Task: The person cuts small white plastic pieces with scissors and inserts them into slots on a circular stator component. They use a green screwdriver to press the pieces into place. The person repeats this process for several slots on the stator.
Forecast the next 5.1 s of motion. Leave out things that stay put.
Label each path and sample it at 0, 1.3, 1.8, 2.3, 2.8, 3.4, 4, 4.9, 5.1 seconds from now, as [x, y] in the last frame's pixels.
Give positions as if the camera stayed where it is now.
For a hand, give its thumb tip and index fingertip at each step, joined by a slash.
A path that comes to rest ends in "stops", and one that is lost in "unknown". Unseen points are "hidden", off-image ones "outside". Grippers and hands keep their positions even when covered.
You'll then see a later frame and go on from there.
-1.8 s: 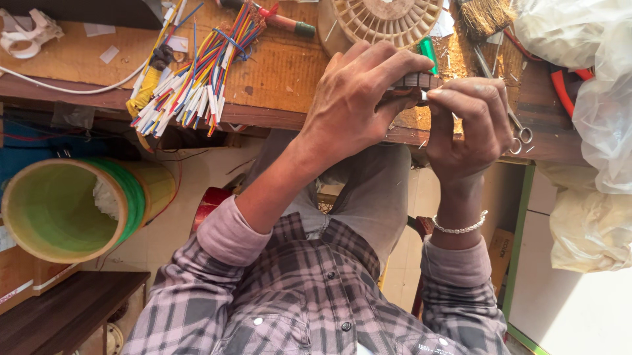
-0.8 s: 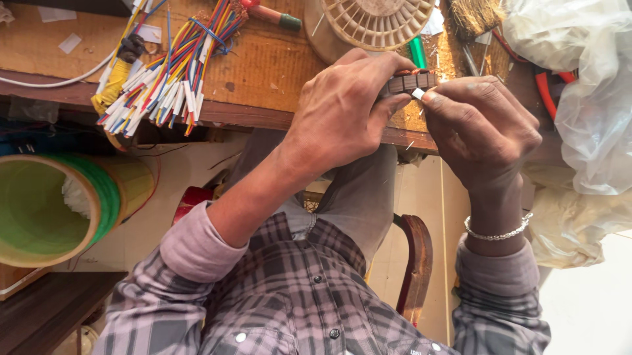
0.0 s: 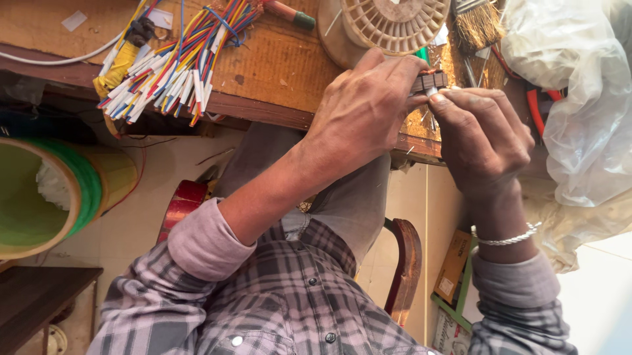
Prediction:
circular stator with copper windings: [420, 85] [410, 101] [404, 121] [403, 127] [407, 125] [420, 127] [413, 131] [422, 129] [419, 125]
green screwdriver: [422, 54] [422, 54] [422, 54] [422, 54] [422, 54] [433, 74] [528, 165] [520, 149] [546, 166]
small white plastic piece: [432, 92] hidden [408, 134] [404, 141] [413, 138] hidden hidden hidden hidden
left hand: [421, 100]/[418, 66] [411, 116]/[410, 93] [403, 145]/[414, 91] [407, 143]/[396, 106] [416, 141]/[401, 109] [428, 144]/[421, 87] [423, 160]/[422, 132] [428, 150]/[436, 118] [421, 151]/[439, 111]
right hand: [438, 94]/[436, 91] [420, 112]/[428, 104] [398, 137]/[426, 104] [400, 143]/[422, 111] [406, 140]/[421, 121] [423, 84]/[446, 53] [515, 171]/[543, 152] [490, 132]/[534, 131] [527, 161]/[562, 148]

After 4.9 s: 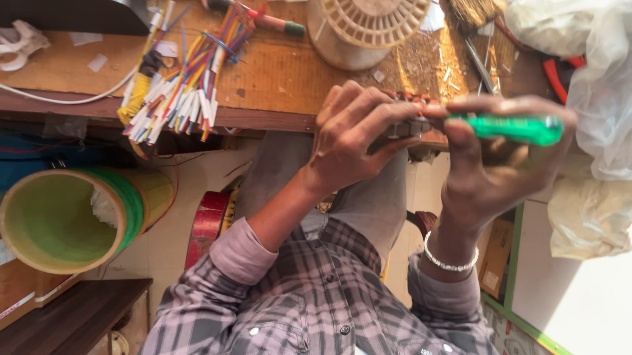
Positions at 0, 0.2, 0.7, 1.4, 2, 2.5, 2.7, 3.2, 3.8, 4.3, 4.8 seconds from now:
circular stator with copper windings: [405, 116] [402, 113] [403, 97] [404, 90] [400, 87] [374, 80] [373, 83] [387, 96] [385, 104] [372, 95] [388, 101]
green screwdriver: [489, 126] [522, 140] [510, 127] [481, 142] [500, 133] [456, 29] [441, 50] stops
left hand: [416, 137]/[415, 104] [410, 139]/[416, 96] [396, 116]/[412, 71] [402, 113]/[415, 63] [398, 106]/[409, 60] [365, 101]/[378, 54] [371, 100]/[378, 61] [384, 112]/[399, 71] [384, 113]/[403, 79] [370, 107]/[379, 72] [387, 115]/[393, 79]
right hand: [462, 112]/[515, 105] [504, 138]/[551, 120] [498, 124]/[545, 111] [460, 133]/[477, 111] [481, 125]/[493, 106] [455, 40]/[469, 28] [401, 117]/[429, 82] [386, 118]/[410, 98] [397, 110]/[407, 108] [388, 97]/[400, 100] [380, 106]/[406, 110]

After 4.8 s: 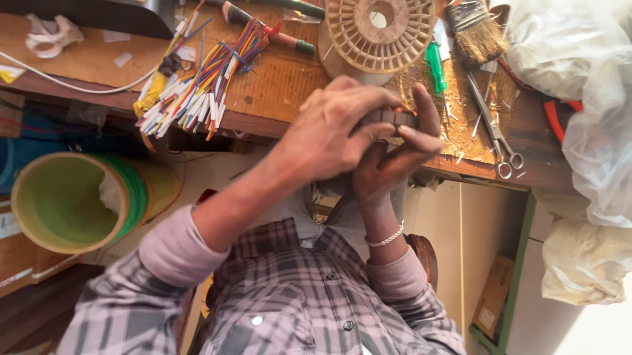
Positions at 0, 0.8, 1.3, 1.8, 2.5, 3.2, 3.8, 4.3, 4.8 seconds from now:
circular stator with copper windings: [387, 122] [389, 132] [378, 114] [379, 106] [375, 111] stops
steel scissors: [493, 128] [493, 128] [493, 128] [493, 128] [493, 128] [496, 135] [498, 174] [404, 221] [363, 236]
small white plastic piece: hidden hidden hidden hidden hidden [419, 132] [374, 165] [349, 211] [360, 194]
left hand: [385, 133]/[392, 103] [380, 148]/[389, 112] [368, 124]/[381, 86] [372, 114]/[386, 73] [394, 169]/[400, 152] [421, 171]/[415, 134] [369, 175]/[373, 153] [341, 206]/[347, 197] [354, 190]/[358, 187]
right hand: [380, 127]/[402, 130] [458, 111]/[447, 100] [462, 110]/[454, 103] [448, 98]/[455, 89] [493, 149]/[491, 138] [501, 177]/[530, 155] [478, 212]/[505, 184] [374, 258]/[376, 241] [349, 289]/[342, 246]

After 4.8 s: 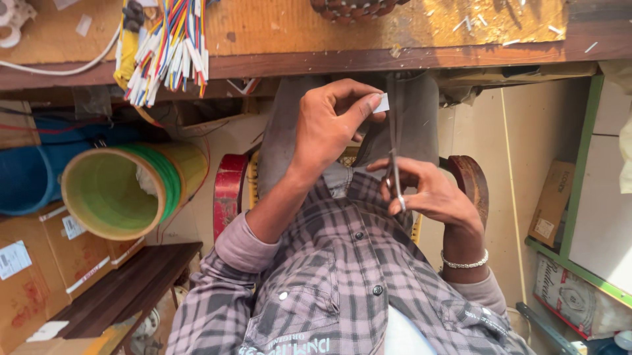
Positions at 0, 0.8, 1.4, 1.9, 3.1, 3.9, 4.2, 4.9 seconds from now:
steel scissors: [393, 153] [386, 157] [432, 119] [383, 152] [394, 161] [480, 131] [587, 35] [572, 10]
small white plastic piece: [381, 103] [369, 101] [367, 89] [375, 93] [388, 107] [390, 94] [365, 141] [354, 142]
left hand: [373, 98]/[378, 96] [366, 92]/[369, 94] [360, 90]/[358, 80] [368, 90]/[371, 83] [378, 107]/[380, 98] [378, 95]/[384, 84] [354, 140]/[363, 129] [345, 147]/[345, 144]
right hand: [386, 215]/[373, 172] [385, 204]/[382, 191] [397, 175]/[396, 150] [370, 213]/[357, 172] [379, 221]/[374, 189] [433, 167]/[432, 153] [572, 91]/[610, 56] [361, 148]/[364, 126]

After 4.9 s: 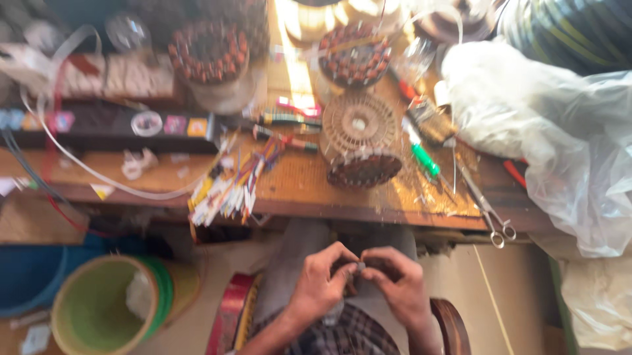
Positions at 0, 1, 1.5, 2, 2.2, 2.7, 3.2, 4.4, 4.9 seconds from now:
small white plastic piece: [359, 266] [357, 251] [365, 252] [363, 260] [349, 265] [357, 279] [357, 286] [353, 262] [360, 282]
left hand: [354, 267]/[354, 265] [354, 254]/[352, 257] [367, 257]/[364, 250] [358, 265]/[357, 262] [345, 271]/[341, 266] [351, 284]/[351, 279] [353, 290]/[348, 284] [350, 269]/[344, 266] [360, 294]/[361, 273]
right hand: [364, 273]/[367, 257] [364, 260]/[364, 250] [375, 251]/[373, 249] [368, 260]/[370, 255] [352, 266]/[353, 259] [355, 282]/[362, 280] [353, 285]/[364, 287] [359, 265]/[356, 262] [366, 280]/[368, 278]

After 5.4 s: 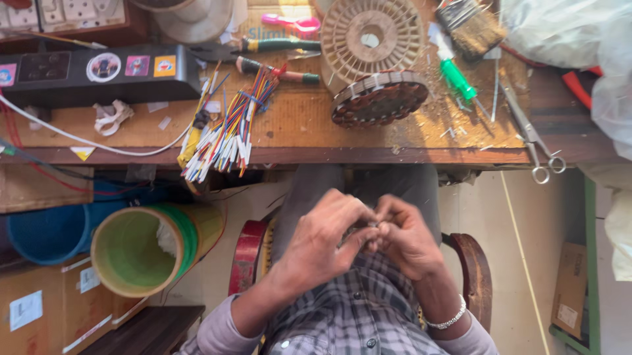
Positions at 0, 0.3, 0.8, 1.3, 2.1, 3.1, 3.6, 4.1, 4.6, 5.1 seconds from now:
circular stator with copper windings: [379, 99] [383, 104] [395, 100] [378, 104] [383, 100] [383, 96] [384, 105] [379, 123] [373, 127] [369, 127]
small white plastic piece: [375, 227] [439, 114] [412, 98] [397, 103] [393, 108] [388, 103] [386, 113] [392, 129] [385, 135] [383, 137]
left hand: [375, 231]/[371, 220] [373, 160]/[372, 128] [389, 113]/[398, 73] [384, 121]/[391, 80] [387, 116]/[384, 84] [386, 114]/[379, 83] [385, 122]/[382, 92] [386, 142]/[387, 101] [387, 141]/[366, 105] [383, 137]/[363, 113]
right hand: [381, 221]/[380, 218] [447, 109]/[455, 108] [422, 96]/[428, 91] [408, 109]/[409, 103] [405, 110]/[403, 102] [401, 110]/[394, 107] [398, 115]/[389, 111] [377, 134]/[391, 93] [383, 142]/[388, 103] [379, 143]/[386, 107]

